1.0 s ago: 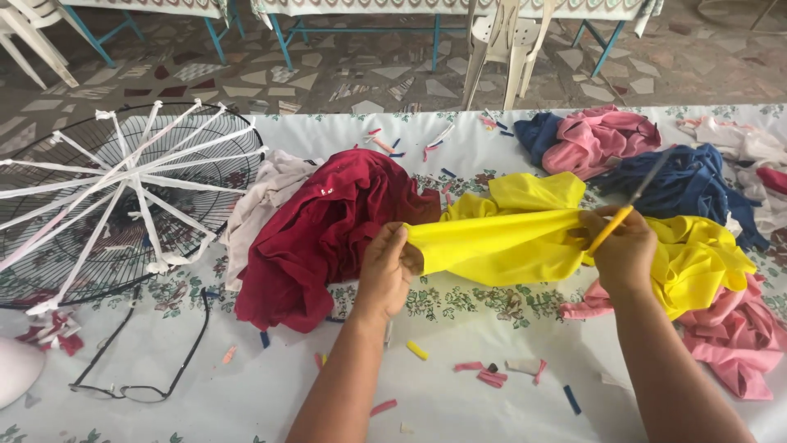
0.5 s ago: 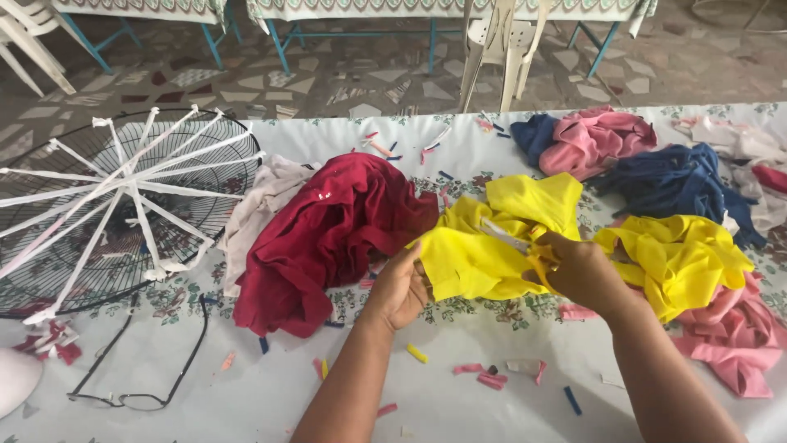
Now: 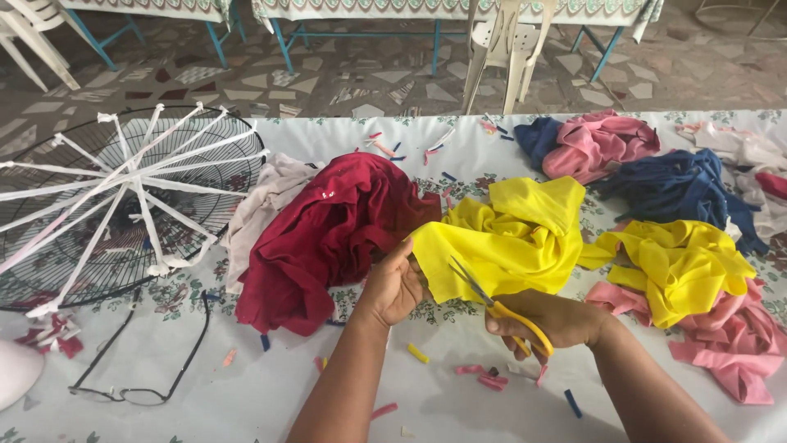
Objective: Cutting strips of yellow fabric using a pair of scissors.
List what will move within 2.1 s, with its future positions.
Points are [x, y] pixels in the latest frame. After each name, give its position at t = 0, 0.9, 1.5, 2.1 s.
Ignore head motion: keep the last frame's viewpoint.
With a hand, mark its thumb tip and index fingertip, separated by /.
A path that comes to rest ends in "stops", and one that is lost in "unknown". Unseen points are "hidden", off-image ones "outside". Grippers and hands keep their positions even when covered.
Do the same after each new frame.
yellow-handled scissors: [494, 306] [461, 294] stops
left hand: [409, 240]/[432, 243] [436, 258]/[441, 238] [438, 262]/[443, 236] [442, 272]/[448, 245]
right hand: [490, 322]/[502, 337] [448, 315]/[457, 312] [446, 310]/[455, 315] [448, 307]/[455, 312]

